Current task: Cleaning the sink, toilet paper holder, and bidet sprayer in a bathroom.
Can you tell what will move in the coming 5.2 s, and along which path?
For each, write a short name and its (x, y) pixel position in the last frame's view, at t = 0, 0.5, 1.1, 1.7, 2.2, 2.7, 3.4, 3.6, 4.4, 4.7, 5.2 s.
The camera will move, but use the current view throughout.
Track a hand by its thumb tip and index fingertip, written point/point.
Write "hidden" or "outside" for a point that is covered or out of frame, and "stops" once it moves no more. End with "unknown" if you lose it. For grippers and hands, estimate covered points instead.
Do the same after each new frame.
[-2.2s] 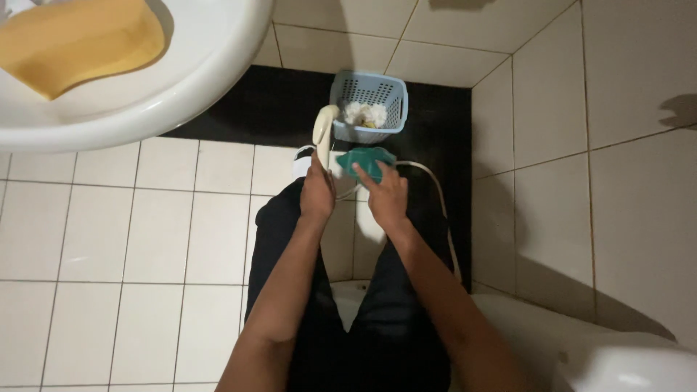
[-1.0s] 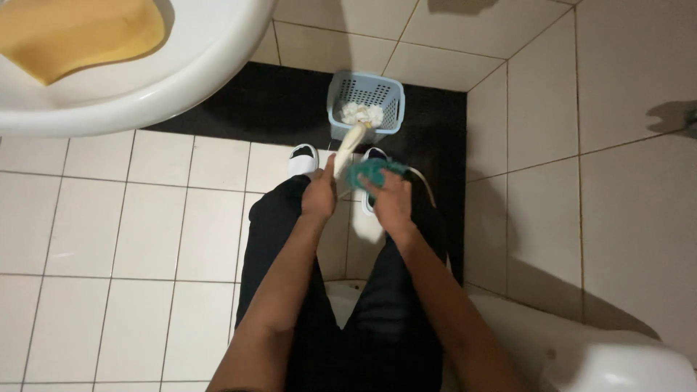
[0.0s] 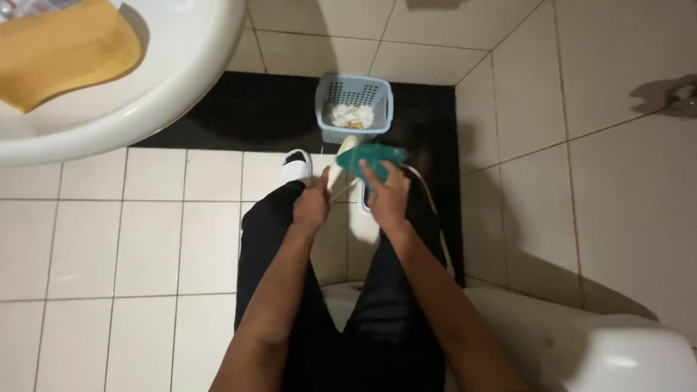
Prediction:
cream bidet sprayer: (341, 159) (330, 154) (377, 105) outside outside outside outside stops
green checked cloth: (370, 160) (354, 176) (408, 165) (414, 184) hidden hidden (472, 134) (520, 102) (598, 140) outside outside
left hand: (327, 192)/(327, 168) (323, 191)/(318, 167) (366, 147)/(356, 129) (612, 85)/(638, 46) outside (679, 84)/(687, 54) (402, 169)/(396, 150) (409, 175)/(404, 168) (560, 146)/(566, 117) (663, 159)/(664, 89) outside
right hand: (372, 189)/(359, 162) (367, 199)/(345, 178) (399, 184)/(423, 155) (411, 190)/(429, 172) (407, 183)/(420, 172) (409, 184)/(413, 182) (454, 167)/(471, 127) (498, 126)/(495, 100) (575, 173)/(673, 140) (462, 211)/(463, 200) (461, 226)/(460, 209)

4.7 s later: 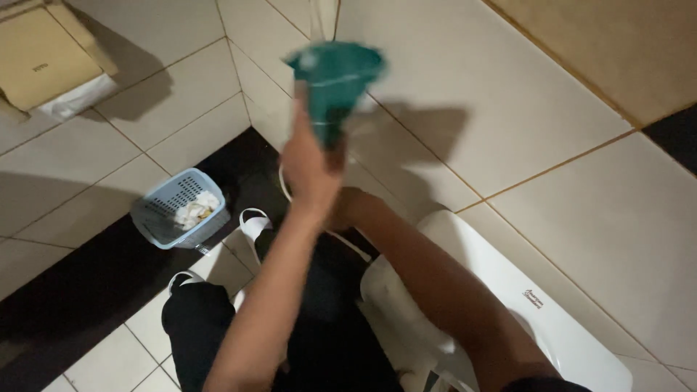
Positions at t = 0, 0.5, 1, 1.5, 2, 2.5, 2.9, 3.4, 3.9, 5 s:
green checked cloth: (334, 83) (408, 97) (367, 130) (375, 104) (353, 115) (296, 188) (293, 166) (319, 120) (367, 122) (352, 134)
left hand: (348, 129)/(306, 88) (405, 119)/(408, 116) (368, 148)/(395, 145) (365, 136)/(396, 121) (344, 151)/(353, 115) (299, 199)/(290, 180) (276, 164)/(296, 162) (341, 169)/(309, 144) (335, 224)/(326, 193) (322, 225)/(310, 197)
right hand: (328, 221)/(326, 209) (318, 245)/(315, 228) (309, 252)/(307, 217) (324, 223)/(328, 194) (320, 206)/(327, 170) (312, 225)/(309, 164) (298, 216)/(290, 143) (349, 152)/(313, 134) (367, 137)/(365, 117) (373, 167)/(362, 140)

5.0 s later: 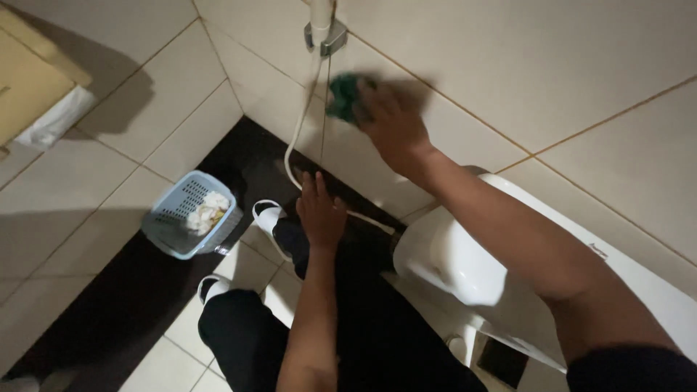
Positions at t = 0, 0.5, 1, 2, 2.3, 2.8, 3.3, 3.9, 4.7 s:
green checked cloth: (352, 98) (365, 117) (360, 71) (360, 127) (363, 139) (365, 135) (340, 74) (365, 167) outside
left hand: (335, 200)/(318, 173) (335, 200)/(322, 176) (336, 201)/(324, 179) (333, 206)/(325, 186) (330, 205)/(320, 185) (329, 206)/(319, 187) (327, 208)/(319, 191) (302, 207)/(289, 185) outside
right hand: (379, 129)/(364, 102) (384, 136)/(374, 119) (399, 108)/(364, 84) (386, 147)/(369, 127) (390, 149)/(377, 142) (368, 126)/(360, 119) (362, 86)/(355, 86) (386, 160)/(378, 159) (1, 382)/outside

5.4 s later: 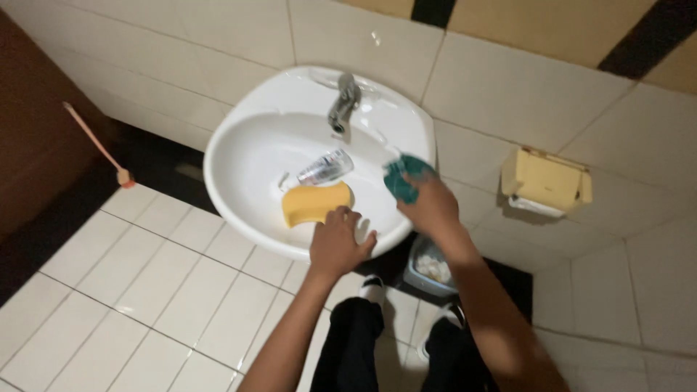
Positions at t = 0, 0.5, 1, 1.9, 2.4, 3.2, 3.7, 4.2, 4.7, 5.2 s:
green checked cloth: (405, 176) (406, 192) (400, 202) (411, 188) (412, 177) (407, 197) (408, 156) (409, 173) (412, 158) (400, 202)
left hand: (374, 235)/(358, 220) (373, 231)/(360, 221) (372, 228)/(360, 223) (372, 227)/(361, 224) (372, 230)/(361, 228) (371, 229)/(360, 229) (369, 228)/(358, 228) (370, 228)/(360, 228) (371, 225)/(360, 226) (369, 219)/(360, 222)
right hand: (397, 204)/(404, 180) (392, 214)/(408, 189) (391, 219)/(407, 199) (391, 210)/(414, 184) (389, 201)/(411, 171) (382, 218)/(407, 187) (390, 188)/(396, 150) (390, 203)/(406, 165) (390, 190)/(403, 150) (376, 225)/(394, 204)

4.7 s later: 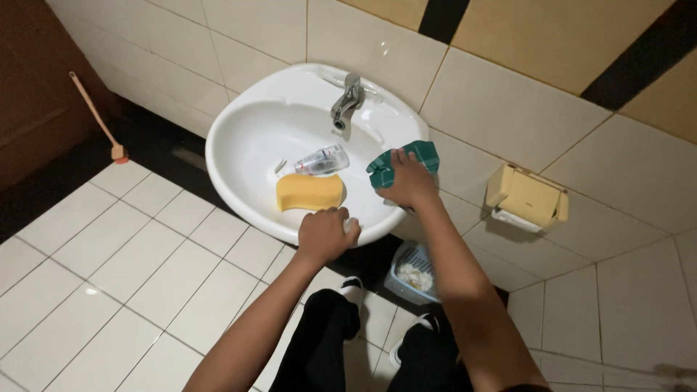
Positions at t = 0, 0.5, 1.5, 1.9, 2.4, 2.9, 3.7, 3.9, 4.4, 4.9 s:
green checked cloth: (403, 163) (386, 205) (382, 221) (382, 231) (339, 233) (300, 236) (315, 237) (360, 233) (353, 223) (337, 229)
yellow sponge: (309, 192) (309, 192) (319, 189) (295, 163) stops
left hand: (355, 223)/(344, 223) (353, 217)/(344, 220) (317, 209)/(311, 208) (324, 226)/(314, 207) (266, 193)/(271, 188) (263, 197)/(267, 202) stops
right hand: (377, 191)/(395, 155) (359, 224)/(380, 206) (346, 228)/(367, 231) (336, 236)/(363, 230) (304, 253)/(323, 238) (267, 231)/(298, 234) (282, 231)/(309, 232) (316, 233)/(347, 233) (306, 227)/(333, 221) (285, 237)/(311, 240)

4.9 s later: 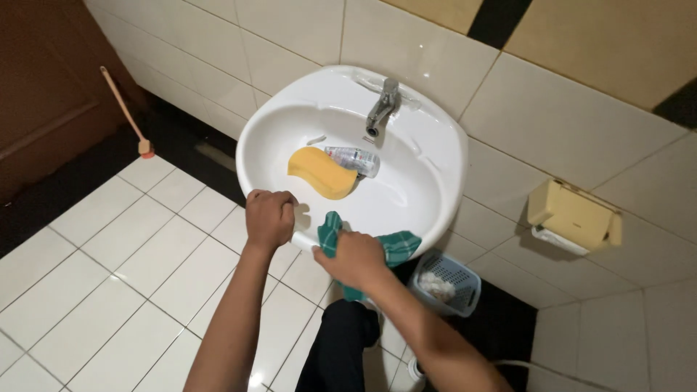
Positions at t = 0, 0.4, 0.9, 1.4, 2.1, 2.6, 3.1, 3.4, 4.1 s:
green checked cloth: (365, 246) (333, 248) (404, 226) (360, 242) (354, 237) (367, 237) (408, 220) (426, 208) (345, 229)
right hand: (313, 252)/(338, 255) (293, 248)/(315, 245) (369, 250)/(385, 244) (328, 255)/(345, 244) (315, 245)/(335, 237) (331, 240)/(351, 244) (381, 241)/(391, 232) (398, 218)/(412, 214) (315, 244)/(333, 221)

